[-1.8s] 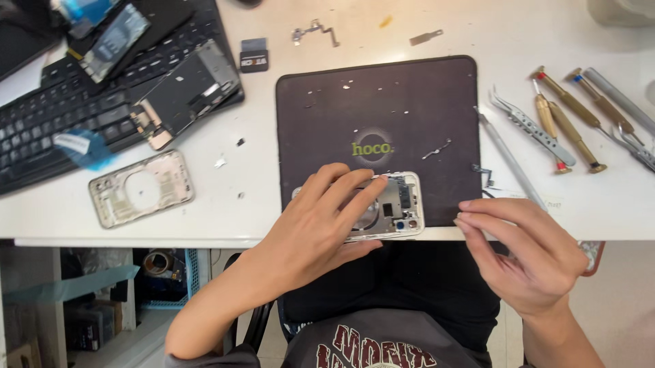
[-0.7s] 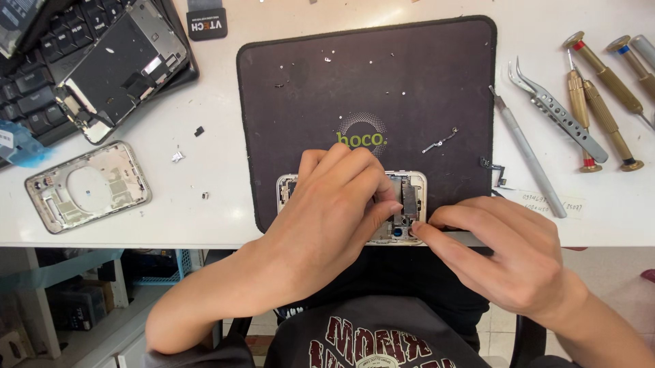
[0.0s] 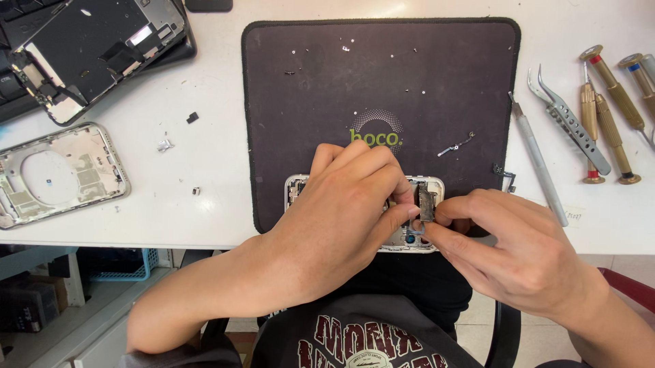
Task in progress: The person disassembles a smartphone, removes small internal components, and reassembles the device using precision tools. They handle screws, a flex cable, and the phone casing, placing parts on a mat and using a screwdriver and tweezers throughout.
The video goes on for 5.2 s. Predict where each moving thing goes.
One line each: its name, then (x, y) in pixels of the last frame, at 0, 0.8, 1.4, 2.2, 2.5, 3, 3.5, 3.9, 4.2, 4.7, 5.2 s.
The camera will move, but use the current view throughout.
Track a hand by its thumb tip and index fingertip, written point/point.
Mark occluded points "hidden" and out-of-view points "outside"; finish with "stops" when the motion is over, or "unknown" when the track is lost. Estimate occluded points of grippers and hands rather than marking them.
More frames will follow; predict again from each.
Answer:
black bent flex cable: (506, 176) (506, 176) (506, 176) (509, 179) (513, 179) (435, 243) (445, 274) (480, 273) (464, 281) (431, 310) hidden
left hand: (414, 215)/(401, 213) (417, 218)/(403, 214) (413, 220)/(400, 216) (416, 219)/(407, 216) (417, 217)/(408, 215) (417, 217)/(405, 216) (418, 221)/(407, 215) (421, 238)/(424, 214) (450, 314)/(450, 277) (419, 320)/(420, 305) (429, 262)/(412, 257)
right hand: (432, 240)/(429, 225) (436, 259)/(432, 238) (476, 246)/(483, 226) (528, 206)/(537, 190) (530, 208)/(540, 199) (454, 267)/(463, 253) (473, 299)/(473, 285) (513, 284)/(493, 294) (480, 288)/(464, 295) (465, 325)/(449, 296) (443, 250)/(441, 232)

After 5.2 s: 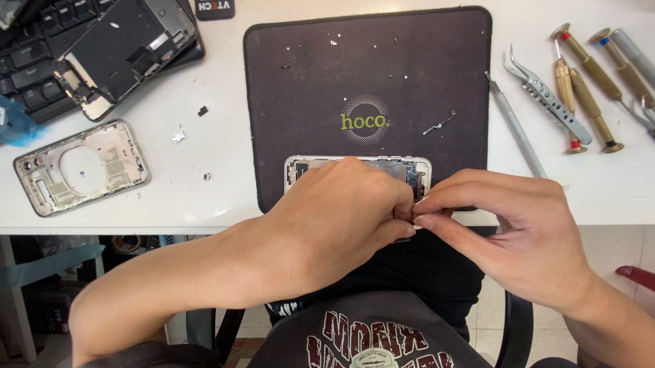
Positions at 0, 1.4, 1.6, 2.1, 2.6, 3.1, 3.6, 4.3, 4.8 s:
open white phone body with charging coil: (358, 189) (358, 194) (362, 194) (362, 196) (359, 194) (357, 193) (347, 203) (375, 222) (396, 193)
black bent flex cable: hidden (412, 217) (411, 215) (403, 213) (404, 215) (549, 144) (537, 143) stops
left hand: (412, 230)/(398, 229) (377, 222)/(394, 201) (377, 223)/(397, 197) (385, 243)/(377, 221) (396, 248)/(385, 221) (356, 236)/(360, 159) (360, 246)/(322, 158) (380, 266)/(278, 179) (366, 235)/(358, 142)
right hand: (428, 222)/(424, 205) (434, 220)/(433, 202) (426, 218)/(426, 204) (424, 216)/(425, 197) (426, 220)/(426, 202) (566, 143)/(576, 129) (524, 189)/(529, 174) (426, 231)/(404, 191) (444, 184)/(426, 153)

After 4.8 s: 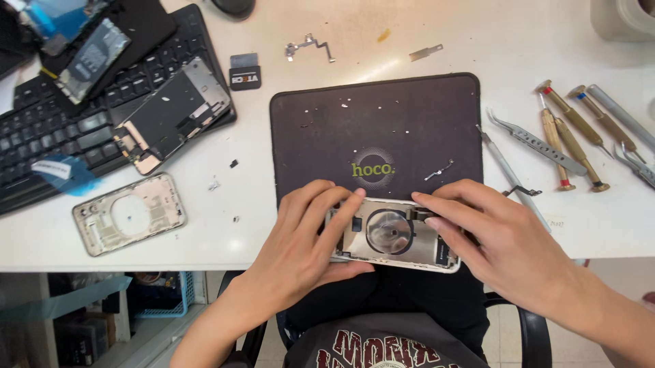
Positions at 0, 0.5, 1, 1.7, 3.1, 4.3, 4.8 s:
thin silver metal bracket: (439, 172) (439, 172) (440, 175) (394, 255) hidden hidden hidden
left hand: (367, 272)/(358, 192) (369, 271)/(353, 188) (369, 276)/(347, 191) (371, 260)/(371, 255) (329, 235)/(327, 212) (335, 234)/(327, 208) (335, 236)/(328, 210)
right hand: (435, 226)/(419, 199) (465, 195)/(455, 172) (449, 186)/(454, 171) (418, 268)/(407, 262) (362, 218)/(355, 206) stops

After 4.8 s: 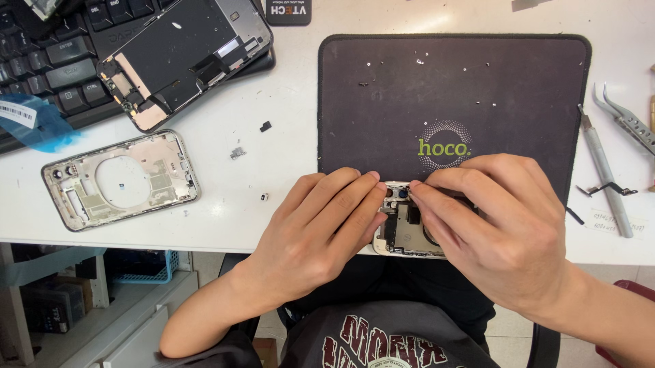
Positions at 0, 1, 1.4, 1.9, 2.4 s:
left hand: (380, 219)/(378, 186) (364, 215)/(384, 184) (363, 216)/(384, 184) (365, 217)/(382, 185) (369, 219)/(384, 187)

